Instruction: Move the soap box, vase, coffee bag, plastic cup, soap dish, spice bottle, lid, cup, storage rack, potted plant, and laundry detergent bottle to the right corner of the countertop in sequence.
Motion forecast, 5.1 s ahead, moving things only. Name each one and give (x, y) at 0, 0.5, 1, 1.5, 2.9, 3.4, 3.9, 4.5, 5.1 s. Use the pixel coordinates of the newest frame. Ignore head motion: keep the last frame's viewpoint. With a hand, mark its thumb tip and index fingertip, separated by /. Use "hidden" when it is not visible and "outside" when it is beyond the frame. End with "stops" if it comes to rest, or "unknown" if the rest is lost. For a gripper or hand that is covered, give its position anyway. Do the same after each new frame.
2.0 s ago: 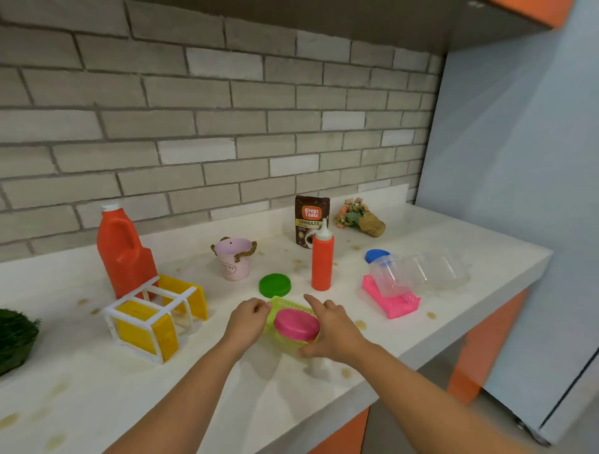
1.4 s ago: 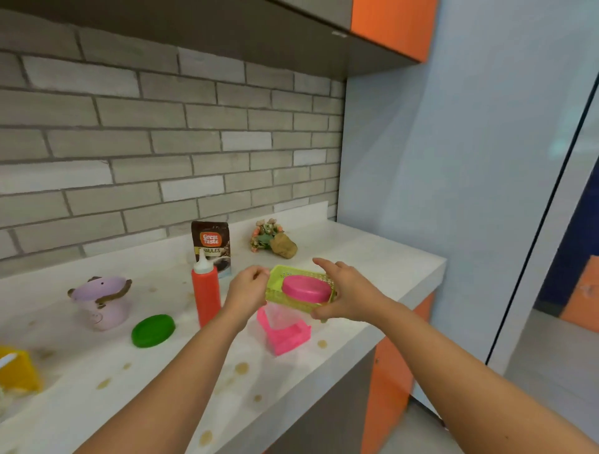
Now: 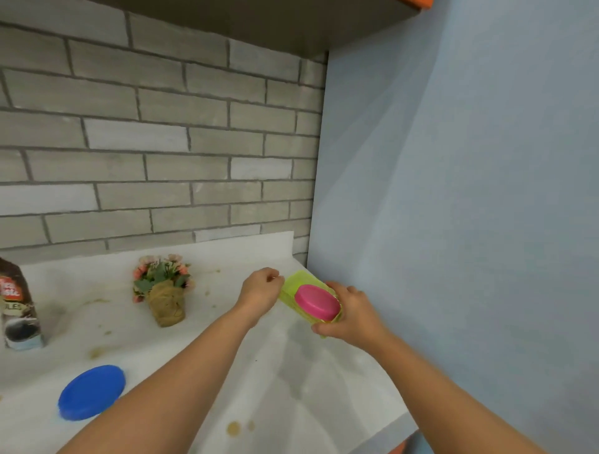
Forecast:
green basket with pink soap: (313, 300) (303, 277) (294, 271) (289, 263) stops
small vase of peach flowers: (164, 291) (164, 291) (164, 291) (164, 291) (166, 289) (186, 259) (248, 237) (258, 245) (255, 240)
left hand: (281, 277)/(285, 277) (297, 283)/(307, 288) (288, 270)/(297, 275) (285, 263)/(295, 268) (158, 300)/(153, 306) (192, 278)/(179, 276) (249, 257)/(242, 249) (258, 264)/(250, 254) (252, 266)/(240, 255)
right hand: (312, 327)/(324, 281) (295, 290)/(317, 272) (288, 283)/(299, 274) (284, 272)/(296, 264) (173, 294)/(166, 299) (202, 270)/(200, 260) (258, 255)/(258, 241) (260, 270)/(264, 247) (262, 268)/(269, 254)

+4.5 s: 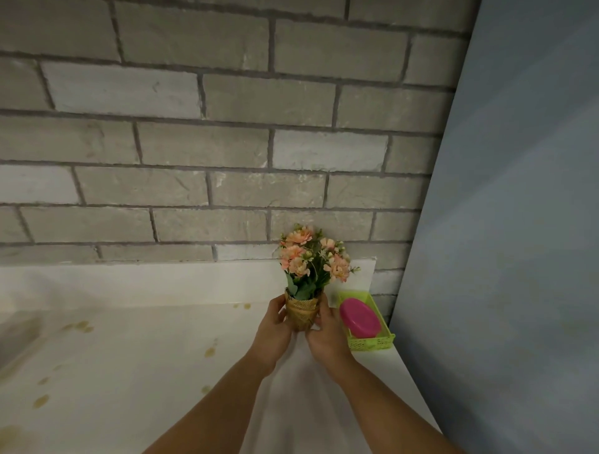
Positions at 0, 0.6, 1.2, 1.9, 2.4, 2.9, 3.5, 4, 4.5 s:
brown coffee bag: outside outside outside outside outside outside outside (173, 329) (392, 382)
left hand: (299, 318)/(292, 295) (288, 321)/(276, 293) (204, 330)/(210, 310) outside outside outside outside (102, 280)/(157, 312) (322, 353)/(339, 372)
right hand: (303, 327)/(319, 286) (304, 327)/(324, 298) (227, 351)/(230, 337) outside outside outside outside (205, 286)/(212, 294) (437, 352)/(430, 364)

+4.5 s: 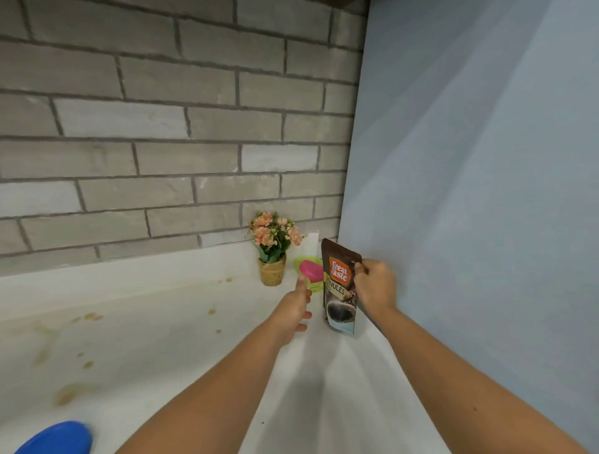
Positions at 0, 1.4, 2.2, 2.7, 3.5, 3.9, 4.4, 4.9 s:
set of clear plastic cups: outside outside outside outside hidden outside (441, 421) (454, 396)
left hand: (302, 275)/(310, 291) (312, 278)/(318, 284) (35, 383)/(57, 368) outside outside outside/(228, 429) (384, 384)/(368, 362) (393, 376)/(381, 359)
right hand: (359, 262)/(357, 271) (348, 250)/(357, 238) (102, 346)/(116, 331) outside outside outside (438, 410)/(449, 432) (417, 445)/(441, 449)

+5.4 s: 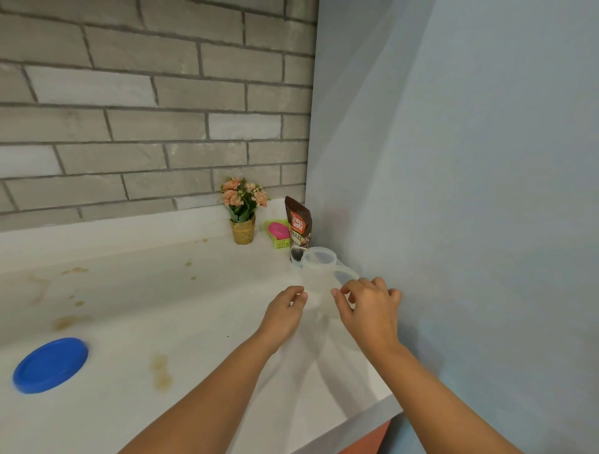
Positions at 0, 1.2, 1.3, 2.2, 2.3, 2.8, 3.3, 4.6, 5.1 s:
pink rectangular soap dish: outside outside outside outside outside outside (102, 354) (251, 262) (254, 253)
round blue lid: (51, 364) (48, 364) (49, 363) outside outside (39, 365) (131, 327) (252, 261) (253, 250)
left hand: (304, 291)/(305, 285) outside outside outside outside (1, 349)/(27, 362) (71, 299)/(125, 317) (240, 277)/(241, 272) (231, 264)/(230, 255)
right hand: (334, 295)/(343, 306) (7, 387)/(43, 354) outside/(42, 350) outside outside outside/(47, 319) (125, 330)/(112, 324) (259, 273)/(255, 271) (255, 267)/(259, 251)

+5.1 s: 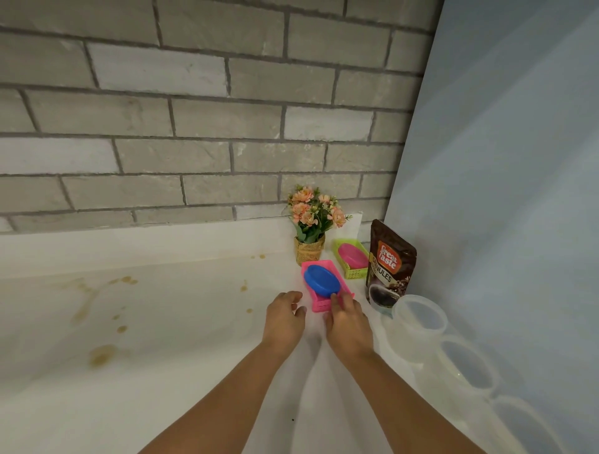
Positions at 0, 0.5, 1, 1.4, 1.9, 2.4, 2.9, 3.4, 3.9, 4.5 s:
red squeeze bottle with white nozzle: outside outside outside outside outside outside (94, 364) (312, 334) (352, 310) (360, 297)
left hand: (300, 304)/(298, 289) (253, 297)/(257, 290) outside/(4, 351) outside outside outside (81, 349)/(96, 313) (313, 319)/(305, 292) (347, 288)/(341, 267) (351, 281)/(350, 262)
right hand: (328, 308)/(333, 286) (299, 300)/(304, 286) (93, 343)/(107, 327) outside outside outside (91, 347)/(115, 301) (320, 323)/(331, 292) (360, 298)/(373, 275) (366, 286)/(379, 264)

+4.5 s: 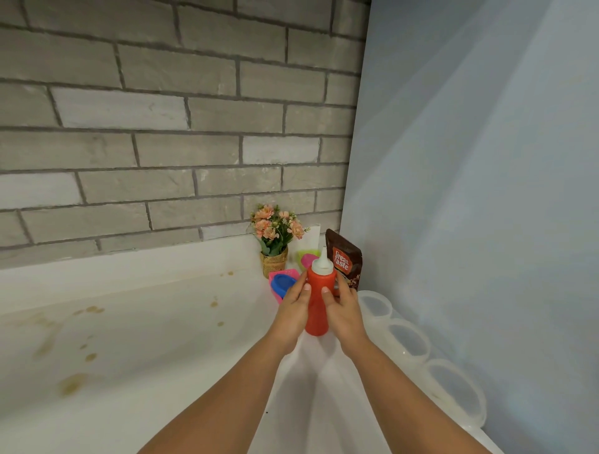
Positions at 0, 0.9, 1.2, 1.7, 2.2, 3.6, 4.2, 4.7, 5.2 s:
round green lid: outside outside outside outside outside (211, 355) (274, 290) (290, 284) (290, 287)
left hand: (309, 282)/(308, 267) (89, 334)/(114, 350) outside outside outside (195, 356)/(199, 337) (269, 288)/(262, 278) (293, 280)/(282, 267) (258, 283)/(260, 282)
right hand: (323, 285)/(333, 266) (97, 330)/(93, 339) outside outside outside (189, 381)/(224, 351) (282, 348)/(291, 327) (294, 349)/(295, 335) (276, 341)/(279, 329)

